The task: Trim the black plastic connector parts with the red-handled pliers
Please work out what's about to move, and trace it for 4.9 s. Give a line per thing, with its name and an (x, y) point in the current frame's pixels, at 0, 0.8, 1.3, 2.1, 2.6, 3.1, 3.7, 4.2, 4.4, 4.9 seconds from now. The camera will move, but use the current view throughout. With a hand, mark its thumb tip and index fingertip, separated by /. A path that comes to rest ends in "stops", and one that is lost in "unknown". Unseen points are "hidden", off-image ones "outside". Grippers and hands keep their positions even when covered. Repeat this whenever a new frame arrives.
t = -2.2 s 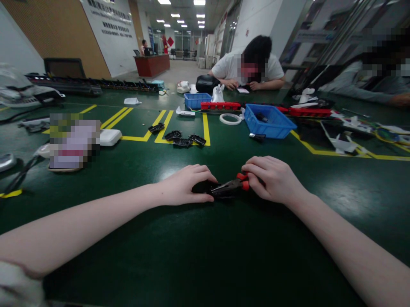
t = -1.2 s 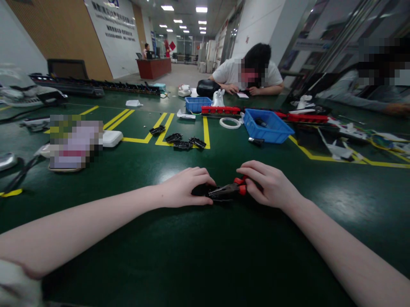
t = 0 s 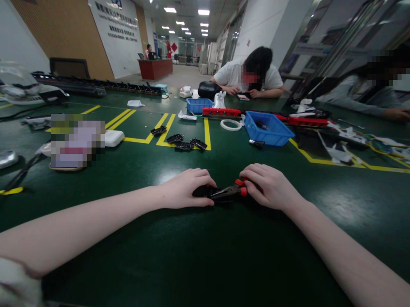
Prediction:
red-handled pliers: (234, 189) (234, 190) (234, 189) (233, 190) (234, 189) (234, 188) (239, 188) (245, 184) (244, 185) (241, 184)
right hand: (246, 181)/(240, 180) (246, 182)/(240, 181) (247, 181)/(242, 180) (246, 181)/(241, 180) (246, 180)/(242, 180) (246, 179)/(242, 181) (249, 179)/(247, 184) (255, 176)/(254, 181) (254, 177)/(253, 181) (251, 176)/(249, 179)

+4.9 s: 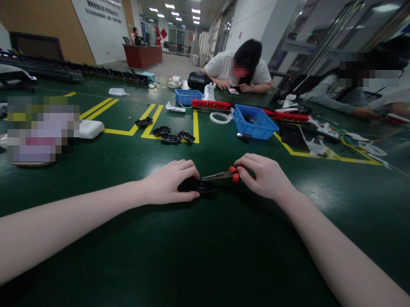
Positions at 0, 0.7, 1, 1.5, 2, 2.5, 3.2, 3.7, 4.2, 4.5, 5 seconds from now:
red-handled pliers: (227, 176) (221, 177) (219, 180) (220, 180) (220, 180) (218, 182) (215, 176) stops
black plastic connector part: (200, 188) (195, 186) (194, 186) (194, 183) (193, 187) (192, 187) (189, 182) stops
left hand: (198, 194)/(198, 183) (198, 195)/(197, 183) (198, 195)/(197, 182) (201, 199)/(190, 183) (199, 202)/(210, 175) (199, 199)/(191, 183) (202, 194)/(191, 180) (200, 192)/(198, 177) (201, 189)/(200, 176) stops
right hand: (237, 167)/(235, 170) (231, 169)/(228, 170) (229, 171)/(227, 172) (231, 171)/(228, 170) (232, 170)/(228, 169) (222, 185)/(222, 169) (231, 176)/(218, 165) (227, 180)/(222, 174) (222, 182)/(223, 177) stops

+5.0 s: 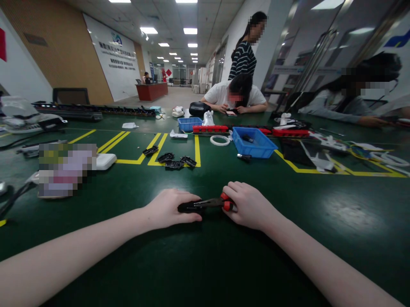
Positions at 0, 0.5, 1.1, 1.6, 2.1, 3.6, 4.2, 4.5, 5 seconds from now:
right hand: (225, 207)/(226, 201) (224, 204)/(222, 195) (231, 200)/(228, 194) (225, 196)/(228, 197) (229, 192)/(229, 198) (230, 192)/(229, 199) (230, 193)/(228, 199) (228, 193)/(228, 199) (222, 197)/(223, 200)

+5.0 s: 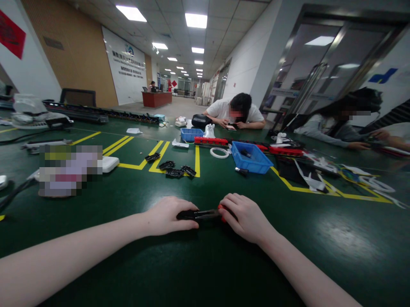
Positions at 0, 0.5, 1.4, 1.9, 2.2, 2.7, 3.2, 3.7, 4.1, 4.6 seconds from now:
right hand: (220, 208)/(221, 211) (217, 216)/(214, 201) (232, 212)/(226, 199) (233, 209)/(228, 192) (232, 210)/(228, 196) stops

